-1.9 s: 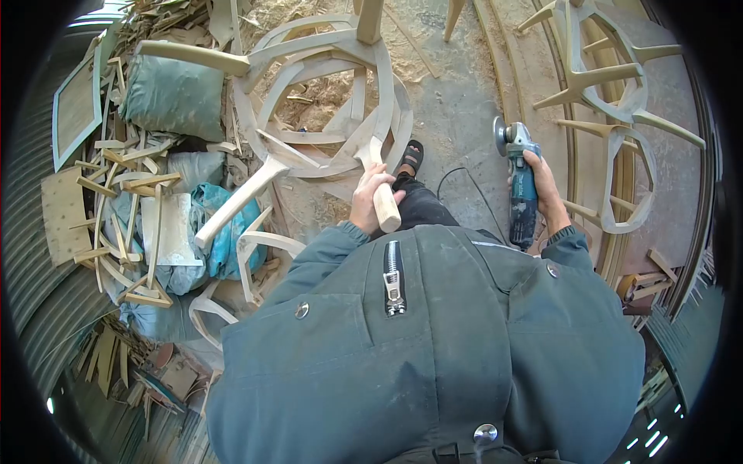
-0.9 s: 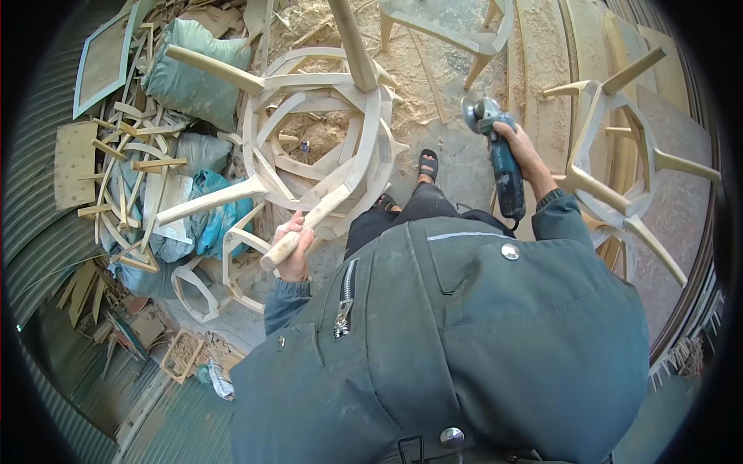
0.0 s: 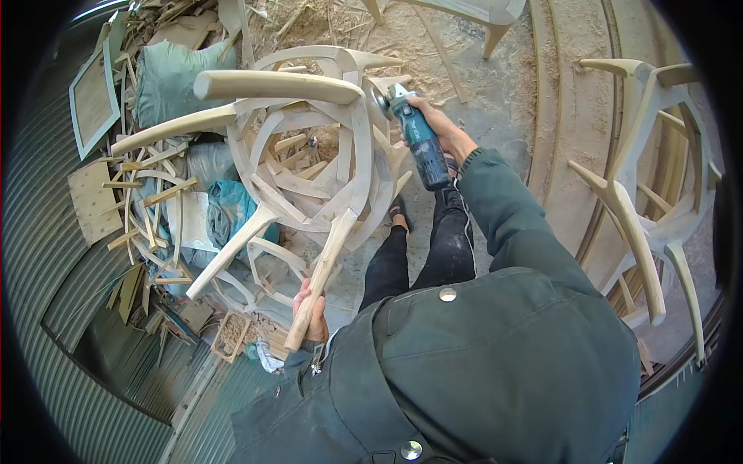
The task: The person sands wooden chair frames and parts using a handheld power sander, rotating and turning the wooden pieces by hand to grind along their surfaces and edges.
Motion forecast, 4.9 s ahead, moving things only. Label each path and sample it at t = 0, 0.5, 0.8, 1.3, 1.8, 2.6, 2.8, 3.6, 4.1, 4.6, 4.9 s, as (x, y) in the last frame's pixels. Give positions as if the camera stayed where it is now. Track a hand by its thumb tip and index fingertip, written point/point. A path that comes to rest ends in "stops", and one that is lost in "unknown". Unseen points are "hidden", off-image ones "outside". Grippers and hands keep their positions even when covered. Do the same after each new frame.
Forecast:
teal handheld power sander: (419, 139) (411, 143) (412, 148) (469, 198) (437, 330) (321, 322) (313, 314) (305, 308) (312, 308) (305, 286) (301, 281)
wooden chair frame with legs: (300, 162) (301, 150) (306, 149) (301, 164) (285, 157) stops
left hand: (321, 300)/(308, 290) (321, 294)/(310, 286) (327, 296)/(316, 284) (325, 291)/(305, 281) (311, 357)/(302, 346) (320, 336)/(339, 325) (301, 322)/(318, 310) (295, 313)/(311, 303) (305, 309)/(319, 300) (295, 289)/(312, 279) (292, 284)/(304, 274)
right hand: (409, 98)/(402, 117) (404, 103)/(394, 124) (404, 108)/(395, 129) (467, 175)/(455, 191) (435, 336)/(431, 310) (317, 325)/(314, 307) (312, 315)/(308, 298) (304, 313)/(300, 298) (308, 315)/(306, 299) (303, 293)/(302, 275) (299, 286)/(297, 269)

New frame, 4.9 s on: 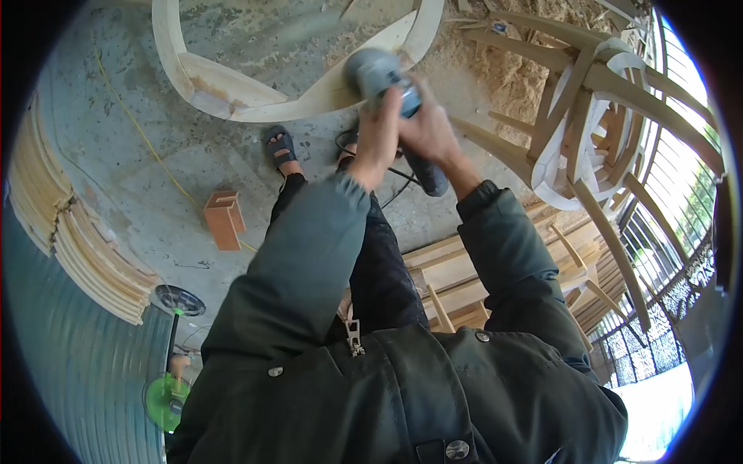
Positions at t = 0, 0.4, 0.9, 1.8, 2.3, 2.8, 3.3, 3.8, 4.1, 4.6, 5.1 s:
teal handheld power sander: (399, 108) (396, 122) (454, 95) (441, 91) (440, 81) (243, 117) (263, 133) (282, 141) (289, 141) (212, 90) (205, 97)
left hand: (401, 91)/(400, 103) (401, 110)/(400, 113) (455, 75)/(434, 93) (444, 77)/(423, 91) (451, 68)/(423, 83) (215, 108)/(252, 110) (249, 131)/(276, 137) (268, 134)/(288, 138) (279, 145)/(297, 140) (178, 87)/(224, 94) (180, 97)/(220, 91)
right hand: (386, 110)/(413, 81) (385, 127)/(413, 92) (436, 95)/(459, 68) (419, 89)/(448, 64) (429, 88)/(448, 68) (223, 134)/(253, 81) (242, 159)/(263, 107) (262, 159)/(289, 107) (280, 166)/(306, 119) (189, 111)/(214, 60) (188, 119)/(212, 69)

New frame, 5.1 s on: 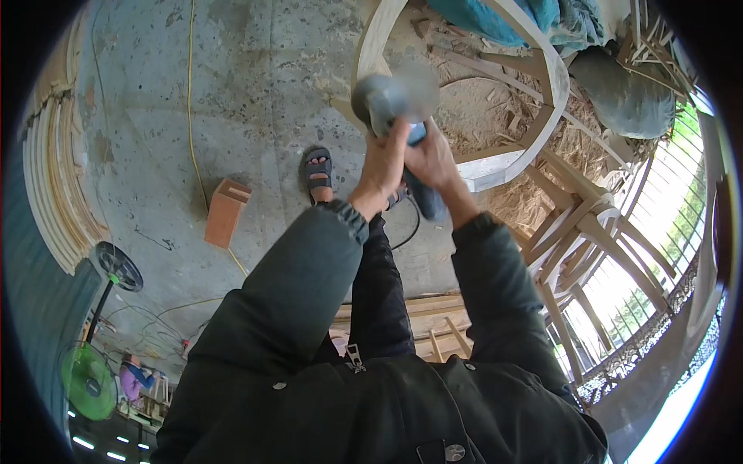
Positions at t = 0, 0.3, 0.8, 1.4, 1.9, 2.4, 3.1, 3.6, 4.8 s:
teal handheld power sander: (403, 128) (422, 77) (405, 104) outside outside outside outside outside (566, 106)
left hand: (405, 118)/(395, 124) (428, 32)/(411, 57) (400, 89)/(401, 110) outside/(479, 5) outside/(480, 4) outside outside outside/(457, 1) (587, 102)/(553, 101)
right hand: (388, 137)/(415, 107) (399, 51)/(419, 41) (389, 117)/(409, 82) outside outside outside outside outside (581, 91)/(564, 105)

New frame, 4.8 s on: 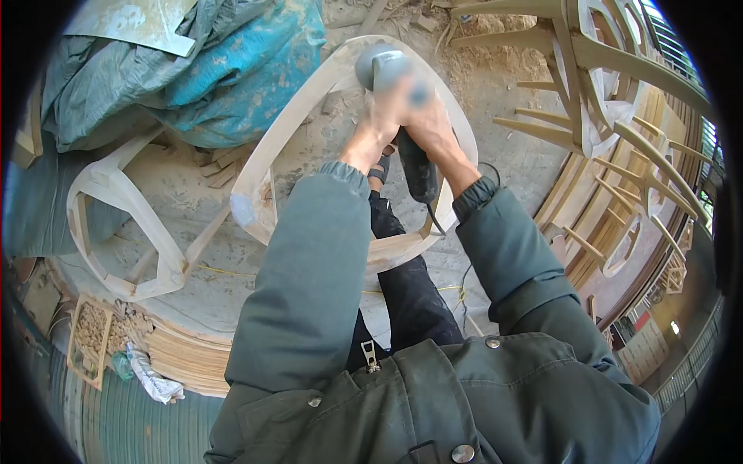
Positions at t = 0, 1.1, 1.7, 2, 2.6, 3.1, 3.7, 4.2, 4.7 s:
teal handheld power sander: (409, 108) (385, 87) (402, 86) (436, 127) (411, 87) (418, 86) (423, 100) (401, 97) (390, 96)
left hand: (405, 73)/(400, 97) (377, 54)/(378, 72) (408, 51)/(402, 75) (407, 119)/(376, 114) (290, 169)/(243, 145) (293, 173)/(244, 146) stops
right hand: (385, 92)/(408, 80) (358, 82)/(387, 58) (381, 78)/(406, 61) (426, 119)/(439, 105) (384, 86)/(406, 59) (398, 77)/(426, 58) (403, 90)/(429, 75) (381, 82)/(410, 67) (357, 92)/(390, 67)

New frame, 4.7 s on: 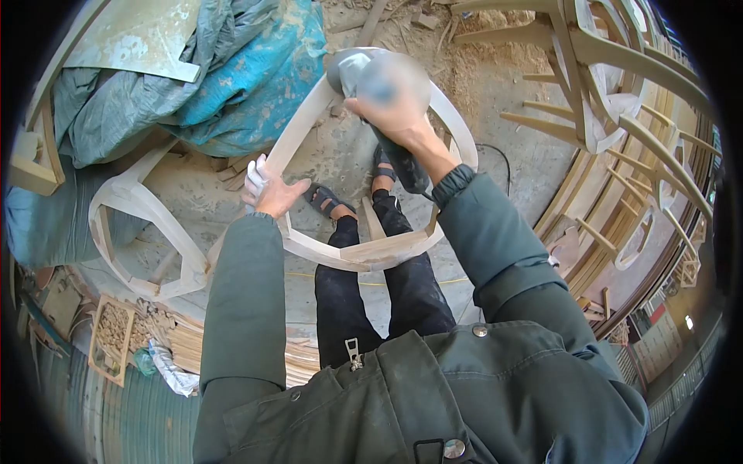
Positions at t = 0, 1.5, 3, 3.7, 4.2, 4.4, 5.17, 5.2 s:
teal handheld power sander: (385, 110) (386, 116) (389, 50) (508, 170) (485, 137) (508, 184) (471, 267) (473, 262)
left hand: (306, 184)/(259, 156) (306, 185)/(259, 154) (305, 182)/(257, 155) (308, 182)/(258, 156) (302, 180)/(259, 154) (299, 179)/(262, 155) (294, 176)/(274, 160) (295, 178)/(276, 163)
right hand: (353, 111)/(385, 80) (360, 108)/(394, 82) (336, 59)/(357, 21) (504, 129)/(494, 135) (456, 87)/(455, 96) (496, 139)/(489, 148) (490, 240)/(472, 241) (492, 235)/(474, 236)

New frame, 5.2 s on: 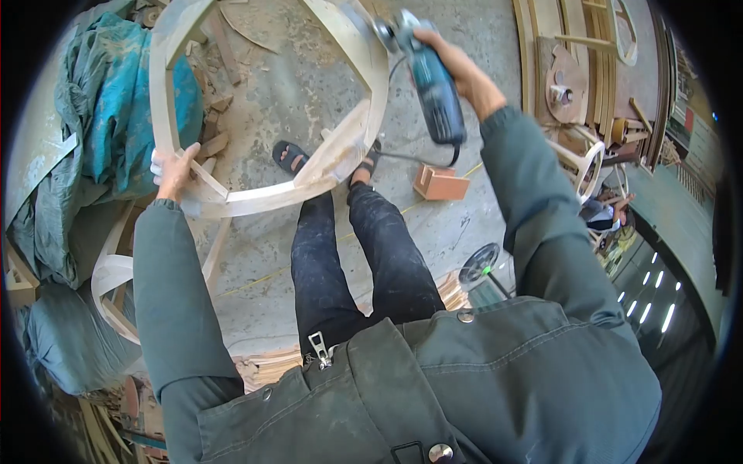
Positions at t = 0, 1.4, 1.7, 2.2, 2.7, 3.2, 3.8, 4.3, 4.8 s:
teal handheld power sander: (431, 84) (461, 196) (480, 176) (403, 250) (405, 283) (447, 244) (372, 285) (420, 271) (427, 230)
wooden chair frame with legs: (268, 102) (336, 120) (353, 118) (355, 122) (390, 148) (376, 125) (359, 122) (339, 108) (333, 106)
left hand: (197, 146)/(184, 150) (299, 189)/(289, 188) (317, 188)/(307, 190) (326, 192)/(317, 195) (383, 201)/(376, 207) (315, 89)/(291, 70) (293, 99)/(265, 87) (271, 180)/(256, 179) (256, 147)/(246, 146)
right hand: (416, 32)/(408, 56) (480, 166)/(462, 166) (492, 141)/(477, 147) (425, 228)/(411, 224) (433, 266)/(414, 260) (476, 218)/(461, 220) (397, 274)/(380, 267) (446, 255)/(428, 249) (458, 208)/(441, 204)

